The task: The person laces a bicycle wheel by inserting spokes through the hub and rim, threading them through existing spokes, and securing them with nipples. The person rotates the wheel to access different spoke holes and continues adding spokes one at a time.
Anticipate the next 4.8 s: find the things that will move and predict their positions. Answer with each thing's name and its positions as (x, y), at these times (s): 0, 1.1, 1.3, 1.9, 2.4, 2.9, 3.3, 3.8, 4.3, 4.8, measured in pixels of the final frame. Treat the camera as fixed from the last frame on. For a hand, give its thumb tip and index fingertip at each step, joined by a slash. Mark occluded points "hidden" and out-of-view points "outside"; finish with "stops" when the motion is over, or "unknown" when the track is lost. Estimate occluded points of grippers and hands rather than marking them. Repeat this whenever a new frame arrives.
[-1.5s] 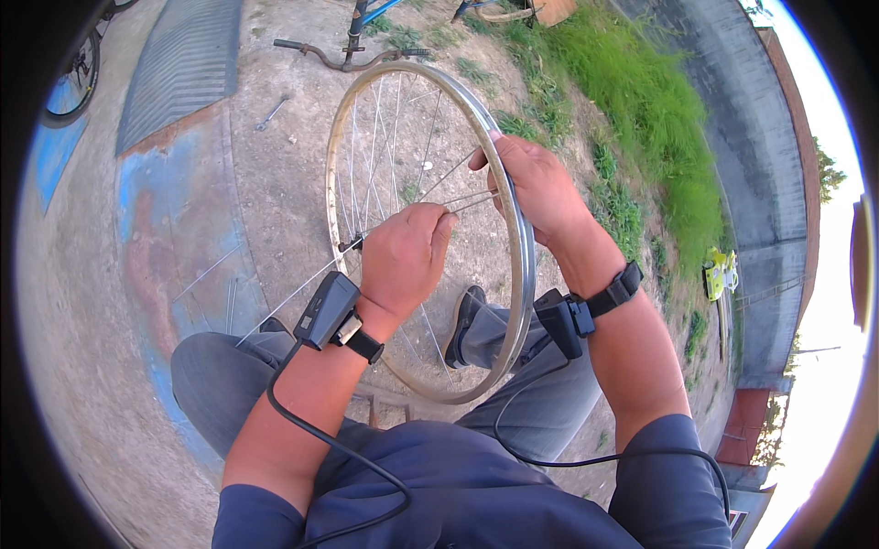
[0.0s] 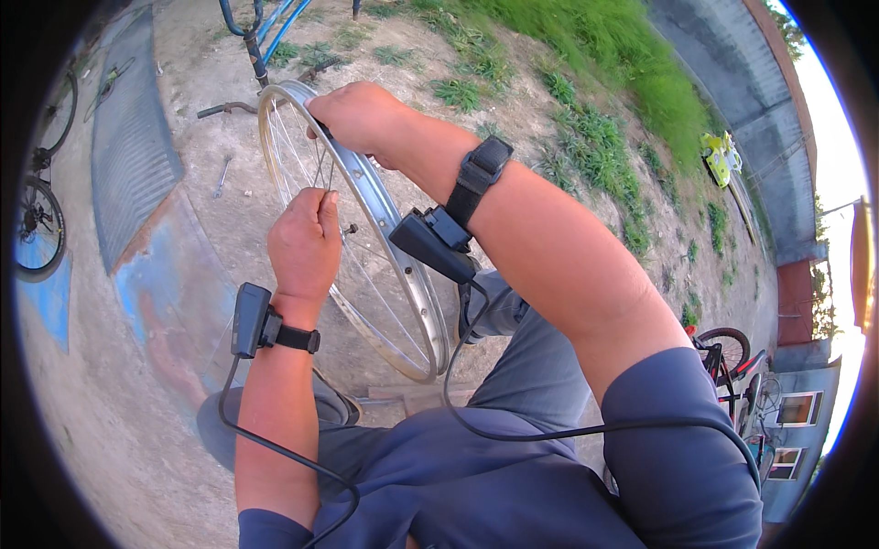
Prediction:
silver bicycle wheel: (353, 231) (342, 230) (342, 231) (336, 235) (327, 238) (327, 237) (310, 247) (305, 249) stops
thin metal spoke: (324, 192) (331, 181) (335, 194) (351, 199) (341, 217) (311, 214) (285, 223) (291, 237) stops
left hand: (332, 194)/(327, 200) (342, 193)/(334, 197) (332, 211)/(329, 210) (344, 196)/(348, 194) (342, 211)/(354, 212) (302, 202)/(310, 201) (277, 207)/(286, 204) (285, 236)/(293, 232) stops
right hand: (311, 114)/(318, 138) (322, 111)/(328, 143) (326, 119)/(333, 151) (332, 134)/(336, 169) (319, 154)/(331, 188) (318, 152)/(331, 183) (306, 186)/(335, 210) (311, 223)/(344, 235) stops

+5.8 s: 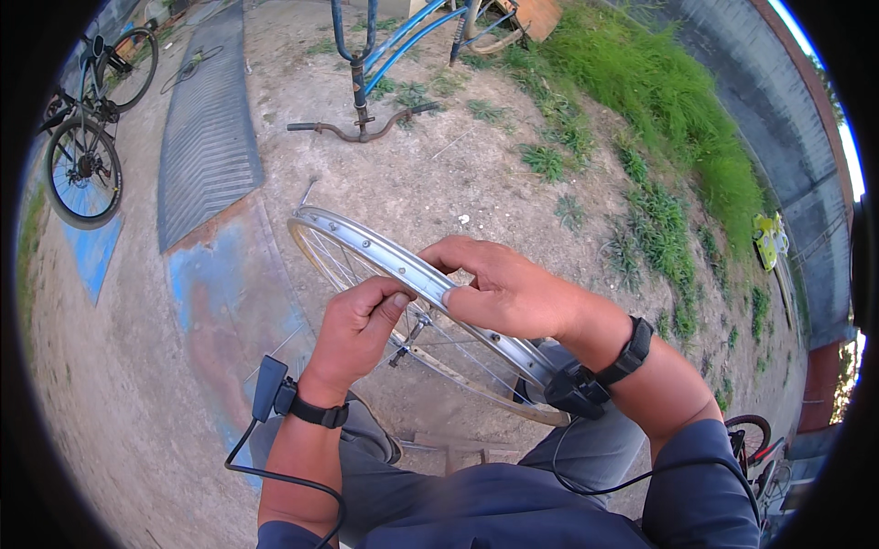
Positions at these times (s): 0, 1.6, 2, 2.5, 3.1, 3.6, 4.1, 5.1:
silver bicycle wheel: (426, 312) (425, 333) (421, 360) (413, 370) (408, 381) stops
left hand: (403, 297)/(410, 292) (292, 299)/(298, 291) (355, 284)/(352, 272) (347, 300)/(346, 287) (343, 306)/(343, 282) (339, 307)/(342, 282) (339, 309)/(342, 285) (338, 312)/(325, 303)
right hand: (447, 294)/(420, 277) (403, 303)/(382, 265) (393, 325)/(374, 281) (381, 342)/(370, 283) (372, 349)/(364, 288) stops

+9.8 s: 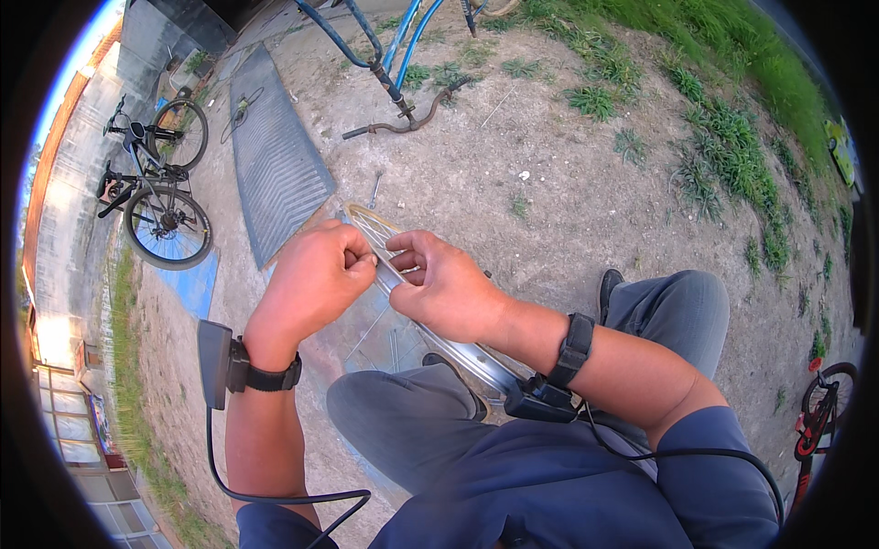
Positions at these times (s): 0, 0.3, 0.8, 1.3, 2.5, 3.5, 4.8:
silver bicycle wheel: (435, 318) (436, 318) (436, 317) (435, 318) (443, 301) (444, 290) (440, 286)
left hand: (370, 264)/(360, 262) (371, 264)/(360, 262) (369, 266)/(359, 263) (366, 262)/(360, 260) (401, 257)/(398, 250) (419, 256)/(417, 247) (439, 251)/(439, 245)
right hand: (396, 291)/(394, 246) (397, 290)/(394, 244) (395, 291)/(394, 244) (395, 290)/(395, 243) (408, 275)/(418, 235) (442, 269)/(414, 247) (457, 270)/(420, 240)

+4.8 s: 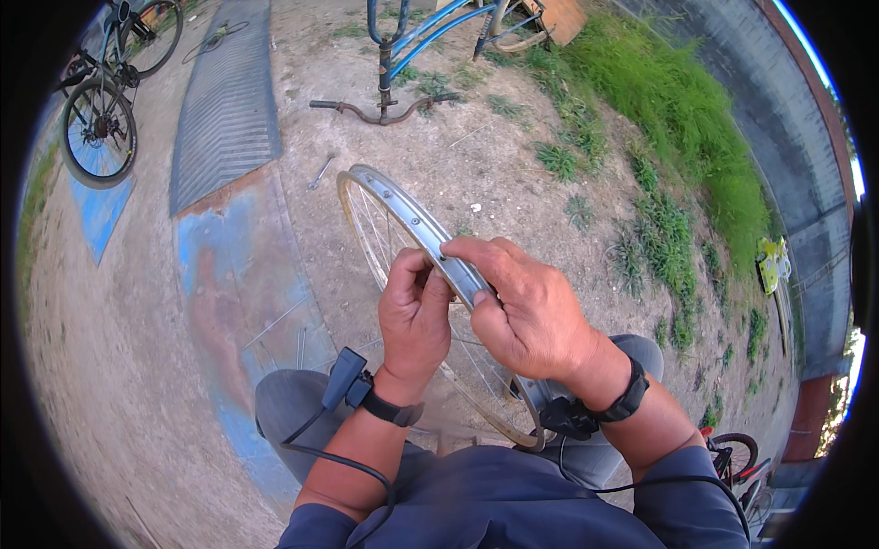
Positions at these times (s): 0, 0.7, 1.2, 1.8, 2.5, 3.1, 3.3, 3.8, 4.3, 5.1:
silver bicycle wheel: (444, 306) (453, 303) (445, 310) (438, 310) (442, 309) (463, 338) (449, 348) (458, 348) (449, 355) (442, 350)
left hand: (443, 267)/(441, 260) (430, 267)/(431, 255) (442, 262)/(439, 246) (443, 261)/(443, 243) (432, 257)/(442, 240) (311, 242)/(329, 222) (293, 172)/(312, 152) (356, 275)/(362, 261) (367, 308)/(359, 302) (386, 241)/(387, 252)
right hand: (478, 295)/(452, 252) (483, 300)/(450, 249) (483, 290)/(451, 247) (486, 283)/(450, 245) (493, 277)/(454, 239) (446, 291)/(445, 244) (444, 310)/(431, 292) (419, 356)/(428, 281) (409, 391)/(372, 342) (408, 393)/(386, 388)

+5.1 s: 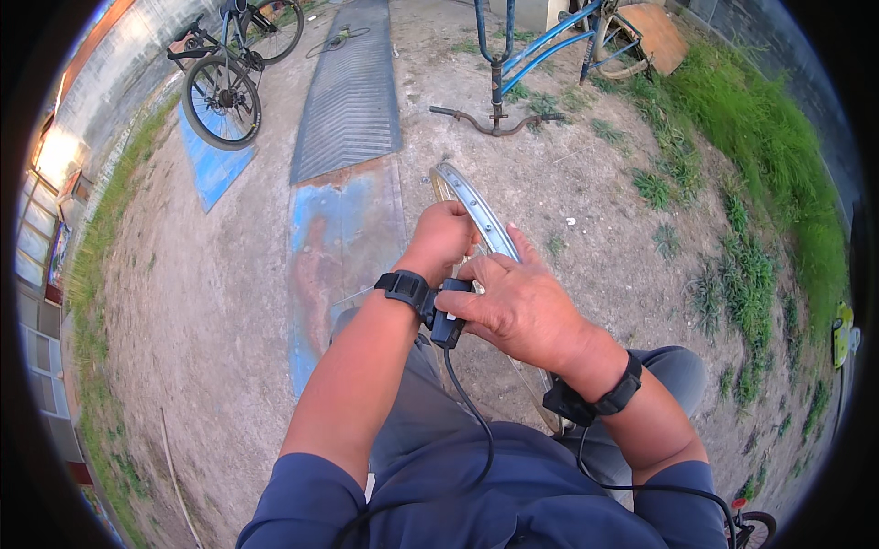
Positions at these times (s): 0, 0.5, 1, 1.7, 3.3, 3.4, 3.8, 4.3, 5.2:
silver bicycle wheel: (500, 292) (489, 281) (487, 289) (511, 279) (513, 263) stops
left hand: (478, 217)/(477, 226) (369, 169)/(376, 176) (420, 159)/(414, 157) (502, 253)/(502, 237) (533, 228)/(542, 223) stops
right hand: (464, 325)/(448, 311) (462, 323)/(448, 325) (460, 337)/(434, 335) (521, 277)/(522, 219) (555, 258)/(557, 215) (553, 251)/(555, 217) (540, 216)/(544, 226) (537, 221)/(541, 225) (533, 212)/(536, 219)

